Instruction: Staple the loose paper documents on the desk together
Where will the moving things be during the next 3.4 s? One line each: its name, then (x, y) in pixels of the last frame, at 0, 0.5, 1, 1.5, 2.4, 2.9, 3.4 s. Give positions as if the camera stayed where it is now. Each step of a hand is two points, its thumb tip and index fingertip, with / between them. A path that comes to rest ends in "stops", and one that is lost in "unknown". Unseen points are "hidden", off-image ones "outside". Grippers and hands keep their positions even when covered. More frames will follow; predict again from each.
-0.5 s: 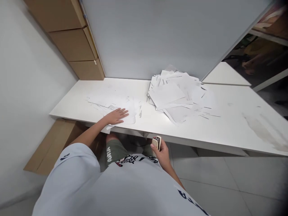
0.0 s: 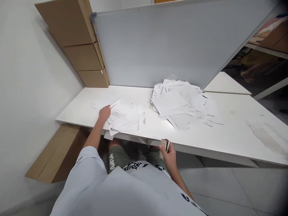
cream stapler: (164, 147) (166, 148) (168, 150) (162, 154) (158, 154) (154, 158) (152, 148)
white paper set: (107, 106) (108, 105) (108, 105) (154, 125) (150, 127) (149, 131) hidden
left hand: (110, 109)/(110, 106) (114, 108)/(112, 105) (110, 109)/(110, 111) (151, 142)/(152, 144) (146, 148)/(147, 146) (144, 148)/(144, 145) unknown

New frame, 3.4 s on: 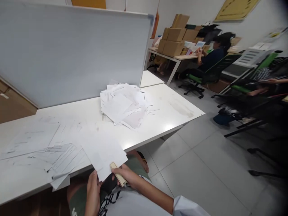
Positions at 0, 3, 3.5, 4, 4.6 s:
cream stapler: (118, 174) hidden hidden (136, 171) (128, 175)
white paper set: hidden (118, 112) (113, 127) stops

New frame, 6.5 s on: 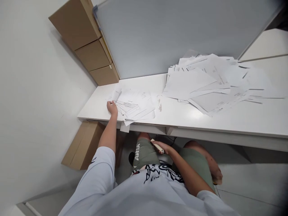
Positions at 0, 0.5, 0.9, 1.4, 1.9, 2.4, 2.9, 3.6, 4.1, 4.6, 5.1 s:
cream stapler: (158, 146) (172, 153) (173, 142) (200, 140) (203, 126) (188, 122) (209, 110) (209, 109) (210, 111) (190, 133) (188, 130)
white paper set with handwriting: (117, 96) (131, 113) (161, 115) (165, 116) (172, 112) (164, 108) (174, 96) (176, 106) (176, 102) (188, 102) (183, 99)
left hand: (112, 101)/(113, 102) (145, 111)/(143, 114) (180, 132)/(178, 129) (141, 122)/(137, 117) (146, 117)/(143, 109) (150, 108)/(146, 105) (165, 98)/(162, 95) (163, 106)/(159, 106) (164, 105)/(161, 106) (178, 106)/(176, 107) (175, 104)/(173, 105)
right hand: (152, 141)/(153, 146) (168, 144)/(168, 149) (178, 127)/(171, 132) (195, 130)/(192, 127) (194, 128)/(195, 125) (183, 128)/(183, 121) (198, 108)/(219, 96) (200, 106)/(208, 99) (203, 108)/(210, 105) (187, 121)/(182, 124) (183, 120)/(180, 125)

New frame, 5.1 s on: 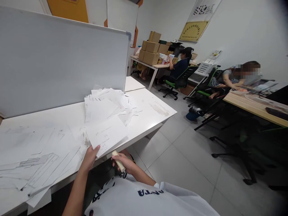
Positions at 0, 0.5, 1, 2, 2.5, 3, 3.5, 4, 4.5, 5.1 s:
cream stapler: (118, 161) (116, 157) (115, 157) (128, 168) (110, 169) (121, 164) (127, 159) (126, 167) (121, 168) (120, 168)
white paper set with handwriting: (107, 135) (114, 141) (116, 140) (93, 117) stops
white paper set: (22, 141) (22, 141) (22, 141) (22, 141) (53, 140) (80, 140) (105, 141) (106, 141) (105, 147) (103, 149)
left hand: (101, 144)/(101, 142) (104, 148)/(106, 146) (103, 147)/(106, 144) (63, 157)/(58, 150) unknown
right hand: (112, 156)/(112, 159) (111, 149)/(110, 156) (111, 148)/(110, 152) (125, 159)/(124, 163) (113, 153)/(111, 152) (114, 157)/(114, 159) (124, 152)/(122, 151) (123, 162)/(120, 161) (120, 160)/(116, 163) (119, 160)/(115, 161)

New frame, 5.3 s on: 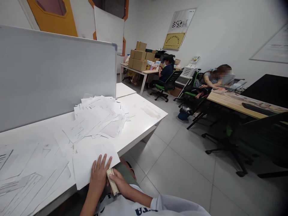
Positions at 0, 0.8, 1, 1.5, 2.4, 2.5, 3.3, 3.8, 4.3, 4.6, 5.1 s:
cream stapler: (112, 181) (111, 181) (110, 179) (109, 176) (111, 171) (111, 171) (111, 173) (111, 176) (115, 172) (118, 172) (120, 170)
white paper set: (94, 162) (94, 162) (93, 161) (92, 160) (96, 164) (96, 164) (96, 168) (95, 165) (50, 152) (69, 127) (96, 120)
left hand: (103, 169)/(111, 158) (103, 168)/(110, 157) (103, 168)/(109, 156) (102, 166)/(107, 156) (102, 172)/(109, 161) (103, 173)/(109, 161) (98, 178)/(107, 164) (85, 183)/(91, 165) (54, 168)/(43, 153) (73, 130)/(66, 121) (98, 136)/(96, 128)
right hand: (110, 174)/(108, 175) (109, 172)/(107, 175) (109, 170)/(106, 174) (106, 167)/(106, 171) (110, 159)/(105, 167) (110, 159)/(106, 166) (109, 160)/(105, 168) (110, 163)/(105, 170) (115, 162)/(109, 165) (118, 163)/(112, 164) (120, 160)/(117, 164)

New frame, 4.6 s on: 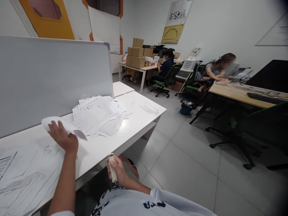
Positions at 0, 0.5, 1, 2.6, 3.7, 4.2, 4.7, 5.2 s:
cream stapler: (112, 168) (116, 166) (105, 176) (111, 183) (115, 194) (114, 192) (114, 187) hidden
white paper set: (64, 128) (92, 120) (93, 126) stops
paper set with printed table: (6, 165) (6, 165) (6, 165) (51, 195) (69, 183) (61, 183) (72, 179) (75, 178)
left hand: (69, 131)/(61, 123) (95, 135)/(93, 128) (48, 210)/(37, 196) (99, 182)/(102, 171) (103, 172)/(106, 170) (102, 173)/(106, 175) (107, 175)/(113, 191) (99, 176)/(103, 174)
right hand: (112, 160)/(107, 161) (114, 157)/(113, 161) (100, 169)/(101, 172) (108, 173)/(108, 177) (109, 190)/(113, 194) (109, 187)/(107, 194) (108, 178)/(112, 192) unknown

